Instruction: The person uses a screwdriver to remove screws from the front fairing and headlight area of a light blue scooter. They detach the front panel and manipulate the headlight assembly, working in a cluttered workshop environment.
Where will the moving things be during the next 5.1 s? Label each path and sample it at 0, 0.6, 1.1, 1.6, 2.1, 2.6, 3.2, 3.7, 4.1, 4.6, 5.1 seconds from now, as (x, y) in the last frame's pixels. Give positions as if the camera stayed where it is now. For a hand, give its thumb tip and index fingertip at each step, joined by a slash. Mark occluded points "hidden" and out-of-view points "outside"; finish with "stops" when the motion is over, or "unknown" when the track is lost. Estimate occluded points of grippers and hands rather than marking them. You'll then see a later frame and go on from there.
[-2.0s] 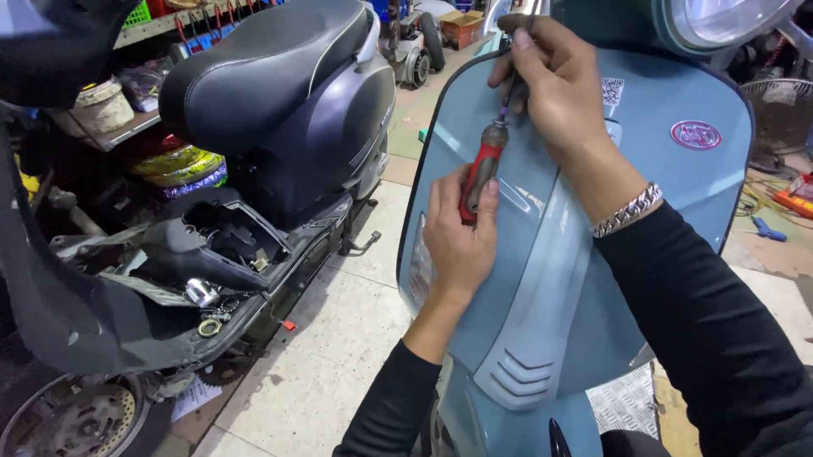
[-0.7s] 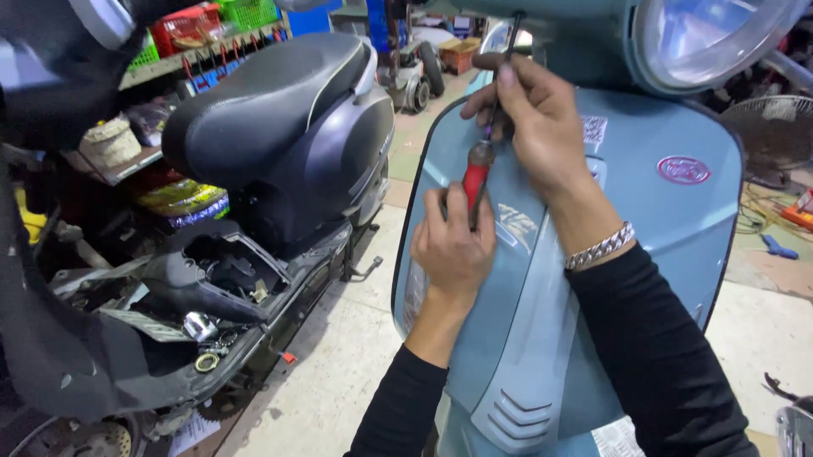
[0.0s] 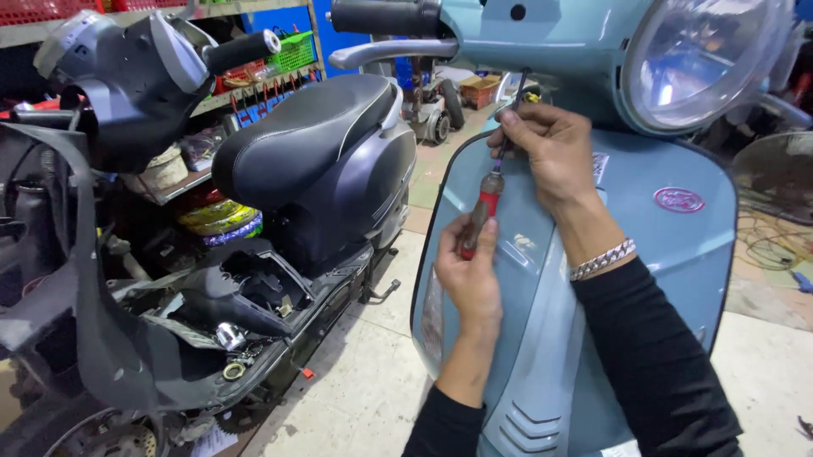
red-handled screwdriver: (492, 184) (488, 189) (489, 185) (490, 187) (491, 189) (500, 191) (485, 190) (488, 190) (484, 195) (479, 226) (634, 380)
left hand: (491, 218)/(473, 218) (444, 247)/(467, 241) (449, 245)/(492, 265) (467, 256)/(475, 257) (459, 265)/(463, 256) (496, 268)/(483, 257) (447, 255)/(490, 260) (452, 254)/(463, 245) (461, 254)/(470, 248) (454, 281)/(462, 269) (603, 449)/(590, 429)
right hand: (501, 112)/(501, 115) (498, 116)/(502, 113) (502, 115)/(491, 112) (492, 121)/(499, 117) (492, 122)/(504, 130) (506, 120)/(491, 123) (505, 118)/(487, 119) (498, 123)/(494, 113) (490, 131)/(493, 130) (523, 101)/(505, 104) (717, 294)/(704, 309)

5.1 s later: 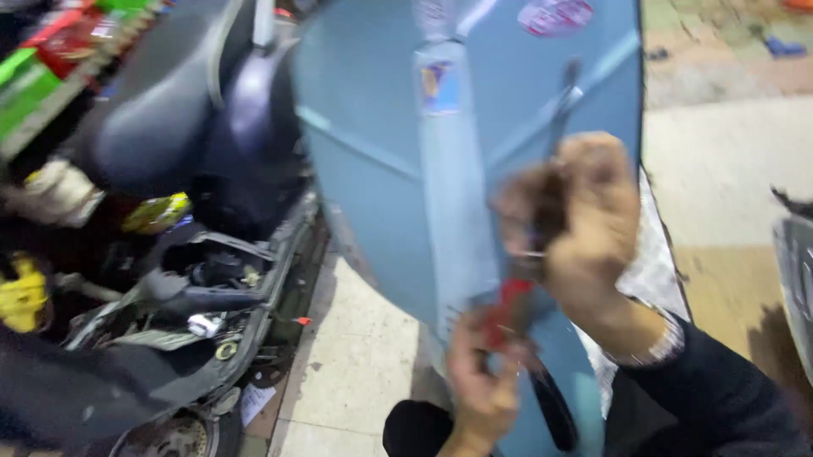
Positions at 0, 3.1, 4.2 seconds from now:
red-handled screwdriver: (523, 269) (468, 178) (424, 84)
left hand: (513, 341)/(507, 319) (524, 235)/(504, 231) (480, 152)/(439, 160)

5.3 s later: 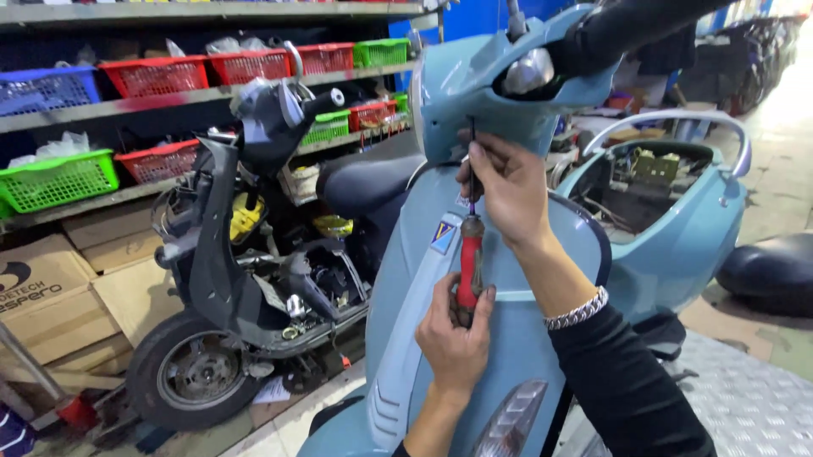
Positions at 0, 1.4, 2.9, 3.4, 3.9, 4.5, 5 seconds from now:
red-handled screwdriver: (473, 228) (456, 227) (457, 231) (459, 231) (469, 232) (461, 230) (454, 230)
left hand: (490, 290)/(464, 279) (462, 297)/(443, 287) (424, 301)/(441, 282) (420, 292)/(447, 276) (467, 307)/(447, 296) (460, 302)/(445, 285) (461, 291)/(455, 272)
right hand: (472, 146)/(460, 137) (431, 245)/(470, 225) (448, 255)/(439, 235) (455, 175)/(437, 181) (447, 172)/(466, 174) (452, 171)/(466, 170) (448, 174)/(457, 164)

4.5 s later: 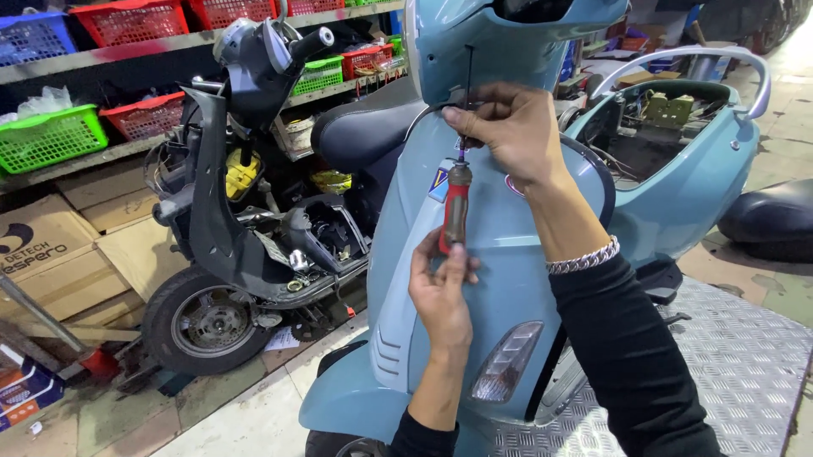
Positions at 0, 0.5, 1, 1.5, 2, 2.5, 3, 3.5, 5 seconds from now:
red-handled screwdriver: (459, 175) (451, 175) (450, 207) (543, 405) outside (611, 371) (645, 269) (654, 234) (628, 166)
light blue scooter handlebar with headlight: (489, 32) (489, 32) (489, 32) (489, 32) (489, 32) (489, 32) (489, 32) (489, 32) (710, 69)
left hand: (457, 249)/(442, 233) (458, 237)/(453, 219) (451, 266)/(450, 246) (516, 455)/(519, 429) outside (605, 432)/(585, 396) (490, 198)/(442, 142) (596, 74)/(377, 42) (702, 152)/(698, 146)
right hand: (448, 111)/(463, 110) (444, 113)/(454, 103) (448, 107)/(456, 85) (707, 241)/(687, 244) (550, 362)/(555, 351) (622, 414)/(594, 371) (636, 311)/(621, 293) (667, 262)/(655, 246) (642, 173)/(618, 182)

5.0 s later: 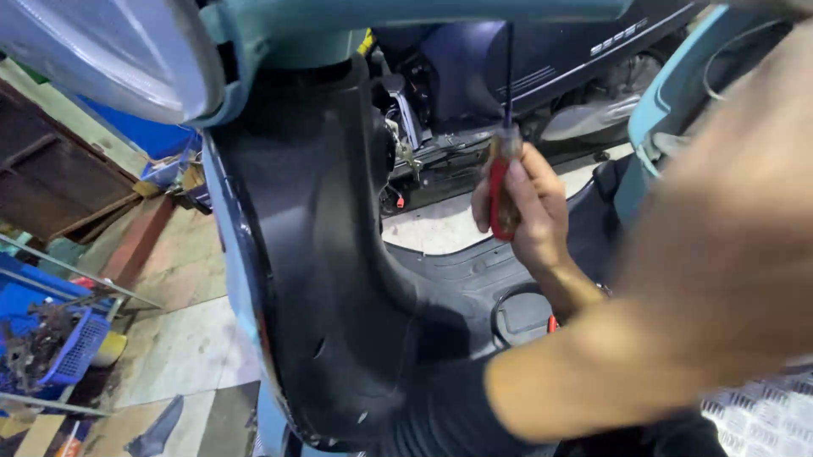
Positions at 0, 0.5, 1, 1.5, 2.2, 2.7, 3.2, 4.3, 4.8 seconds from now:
red-handled screwdriver: (506, 146) (436, 184) (432, 160) (438, 167) (449, 144) (446, 142) (459, 150) (458, 154) (439, 114)
light blue scooter handlebar with headlight: (254, 32) outside stops
left hand: (688, 147)/(685, 130) (436, 250)/(424, 225) (432, 220)/(437, 192) (441, 222)/(447, 194) (452, 197)/(458, 168) (450, 195)/(459, 167) (454, 199)/(459, 168) (443, 196)/(442, 174) (443, 162)/(429, 138)
right hand: (510, 166)/(489, 169) (436, 194)/(412, 182) (441, 48)/(444, 38) (427, 50)/(424, 17) (452, 14)/(449, 19) (452, 6)/(455, 4) (474, 37)/(463, 28) (464, 169)/(456, 114) (457, 158)/(455, 104)

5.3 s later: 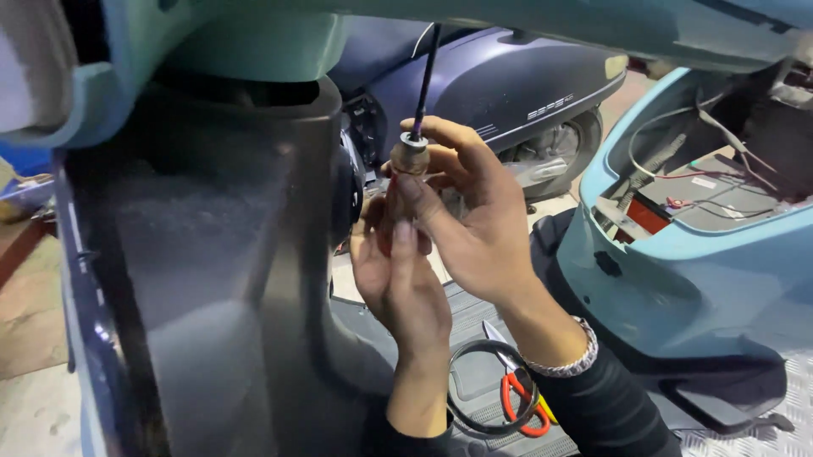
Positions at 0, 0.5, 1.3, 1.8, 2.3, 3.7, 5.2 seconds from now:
left hand: (401, 226)/(380, 203) (395, 237)/(377, 208) (402, 239)/(381, 211) (403, 240)/(384, 210) (400, 240)/(383, 212) (391, 242)/(383, 218) (404, 236)/(389, 218)
right hand: (399, 179)/(412, 126) (390, 173)/(400, 112) (395, 178)/(405, 116) (396, 180)/(405, 114) (391, 178)/(401, 116) (383, 179)/(398, 113) (397, 179)/(385, 111)

